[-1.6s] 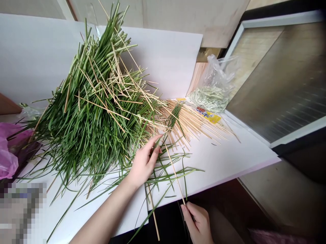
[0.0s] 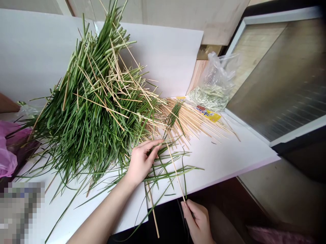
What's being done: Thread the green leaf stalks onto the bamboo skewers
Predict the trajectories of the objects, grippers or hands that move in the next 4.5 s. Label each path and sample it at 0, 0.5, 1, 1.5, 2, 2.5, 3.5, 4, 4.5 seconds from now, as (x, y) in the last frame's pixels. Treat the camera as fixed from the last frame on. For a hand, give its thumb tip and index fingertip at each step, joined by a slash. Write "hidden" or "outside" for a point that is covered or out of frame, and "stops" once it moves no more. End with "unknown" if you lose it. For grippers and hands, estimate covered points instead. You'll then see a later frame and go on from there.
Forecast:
green chive stalk: (146, 169) (146, 170) (146, 170) (147, 169) (148, 169) (160, 192) hidden hidden hidden
left hand: (161, 146)/(164, 142) (160, 146)/(164, 143) (156, 148)/(165, 144) (156, 149)/(165, 144) (158, 152)/(168, 147) (174, 172)/(182, 174) (163, 152)/(165, 148) (161, 147)/(164, 143) (162, 147)/(165, 145)

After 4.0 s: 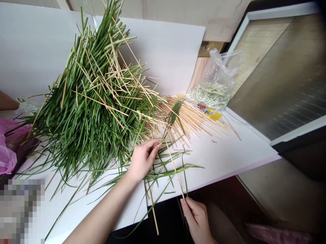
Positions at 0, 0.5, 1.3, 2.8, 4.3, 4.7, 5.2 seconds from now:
green chive stalk: (139, 165) (139, 165) (139, 164) (146, 171) hidden hidden hidden
left hand: (161, 145)/(164, 141) (161, 146)/(165, 143) (162, 145)/(164, 141) (168, 157)/(174, 152) (156, 152)/(156, 150) (167, 152)/(168, 145) (162, 145)/(163, 148)

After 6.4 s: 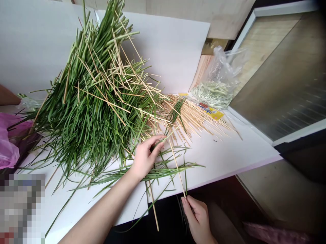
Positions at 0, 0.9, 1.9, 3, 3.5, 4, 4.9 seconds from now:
bamboo skewer: (178, 168) (177, 169) (177, 169) (259, 153) (215, 171) (191, 181) (183, 179)
green chive stalk: (139, 161) (139, 162) (138, 163) (211, 145) hidden hidden hidden
left hand: (164, 143)/(166, 138) (163, 143)/(166, 138) (164, 145)/(168, 143) (153, 139)/(158, 137) (167, 156)/(166, 153) (162, 145)/(164, 140) (170, 148)/(171, 149)
right hand: (185, 197)/(194, 214) (184, 198)/(194, 215) (184, 198)/(192, 216) (248, 188)/(251, 210) unknown

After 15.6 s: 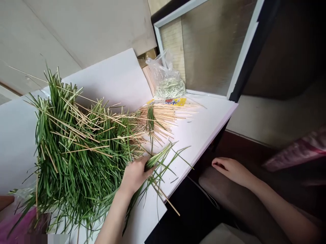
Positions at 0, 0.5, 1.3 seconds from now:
small bunch of green chives: (133, 184) (132, 191) (112, 215)
left hand: (153, 166)/(150, 162) (144, 166)/(144, 162) (79, 183)/(116, 151)
right hand: (213, 164)/(213, 168) (207, 141)/(206, 142) (141, 197)/(116, 207)

